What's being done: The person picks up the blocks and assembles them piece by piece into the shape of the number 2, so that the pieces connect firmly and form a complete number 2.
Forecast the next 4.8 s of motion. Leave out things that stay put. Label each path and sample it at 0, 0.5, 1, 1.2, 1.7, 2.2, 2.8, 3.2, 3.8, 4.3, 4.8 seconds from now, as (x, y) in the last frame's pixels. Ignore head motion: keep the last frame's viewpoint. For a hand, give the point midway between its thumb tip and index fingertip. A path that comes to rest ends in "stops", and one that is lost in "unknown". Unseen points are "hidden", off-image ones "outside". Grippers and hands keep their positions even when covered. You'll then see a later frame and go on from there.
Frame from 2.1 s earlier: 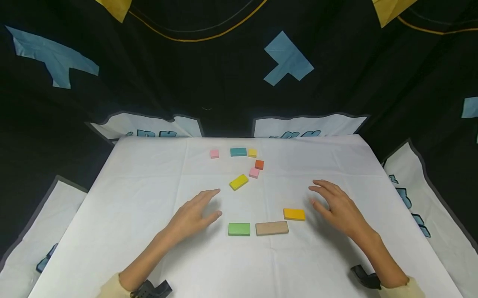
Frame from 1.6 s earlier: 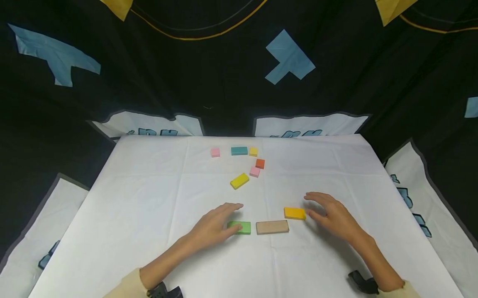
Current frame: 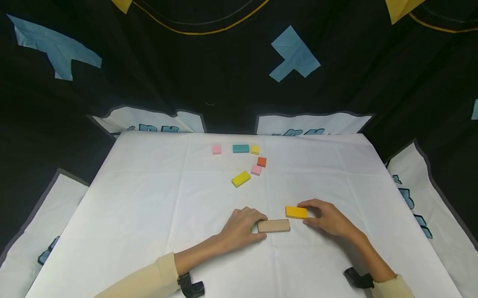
long natural wood block: (274, 225) (274, 225) (273, 225) (272, 224) (265, 213) (262, 209) stops
orange-yellow rectangular block: (297, 213) (297, 212) (296, 212) (296, 212) (296, 212) (296, 212) (291, 208) stops
left hand: (261, 227) (261, 226) (260, 224) (259, 223) (252, 214) (250, 210) stops
right hand: (295, 213) (295, 213) (295, 213) (295, 213) (295, 212) (294, 212) (290, 208) (287, 208) (286, 209) (285, 210) (275, 210)

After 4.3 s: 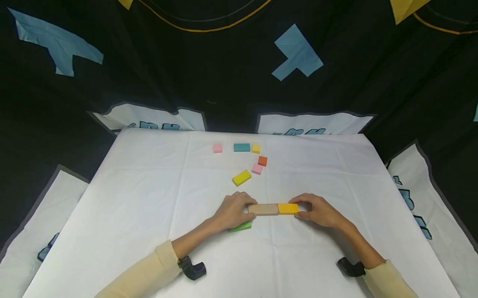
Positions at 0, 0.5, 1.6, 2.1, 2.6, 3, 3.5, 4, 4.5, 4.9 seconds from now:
left hand: (250, 209) (251, 209) (251, 208) (251, 208) (240, 211) (234, 220) (235, 223) (236, 225) stops
right hand: (286, 209) (276, 209) (269, 210) stops

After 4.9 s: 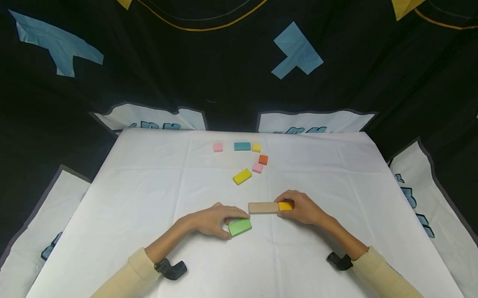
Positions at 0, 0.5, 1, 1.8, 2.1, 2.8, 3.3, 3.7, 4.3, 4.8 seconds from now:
green rectangular block: (240, 227) (239, 230) (239, 224) (241, 208) (245, 199) (253, 193) (255, 190) stops
left hand: (235, 226) (236, 229) (234, 224) (236, 207) (240, 199) (247, 192) (250, 189) stops

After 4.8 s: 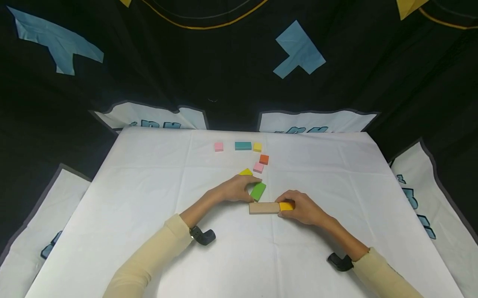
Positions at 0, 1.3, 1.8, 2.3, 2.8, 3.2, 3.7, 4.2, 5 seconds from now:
left hand: (252, 190) (249, 191) (249, 191) (249, 191) (245, 184) (237, 176) stops

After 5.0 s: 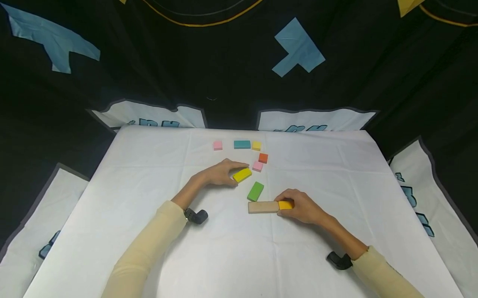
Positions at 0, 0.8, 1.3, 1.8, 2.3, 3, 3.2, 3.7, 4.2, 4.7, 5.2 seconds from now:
lemon-yellow rectangular block: (242, 175) (244, 175) (248, 175) (253, 174) (256, 171) (259, 173) (260, 173) stops
left hand: (236, 175) (240, 176) (244, 175) (249, 174) (251, 171) (253, 172) stops

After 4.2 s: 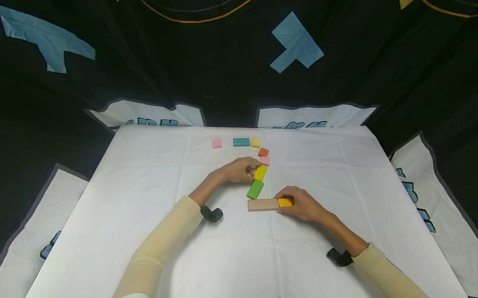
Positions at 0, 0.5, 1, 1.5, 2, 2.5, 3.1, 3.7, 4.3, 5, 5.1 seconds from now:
left hand: (252, 172) (253, 172) (254, 174) (254, 183) (253, 185) stops
right hand: (270, 205) (270, 205) (270, 205) (270, 205) (270, 205) (270, 205) (270, 205) (273, 176) (264, 160) stops

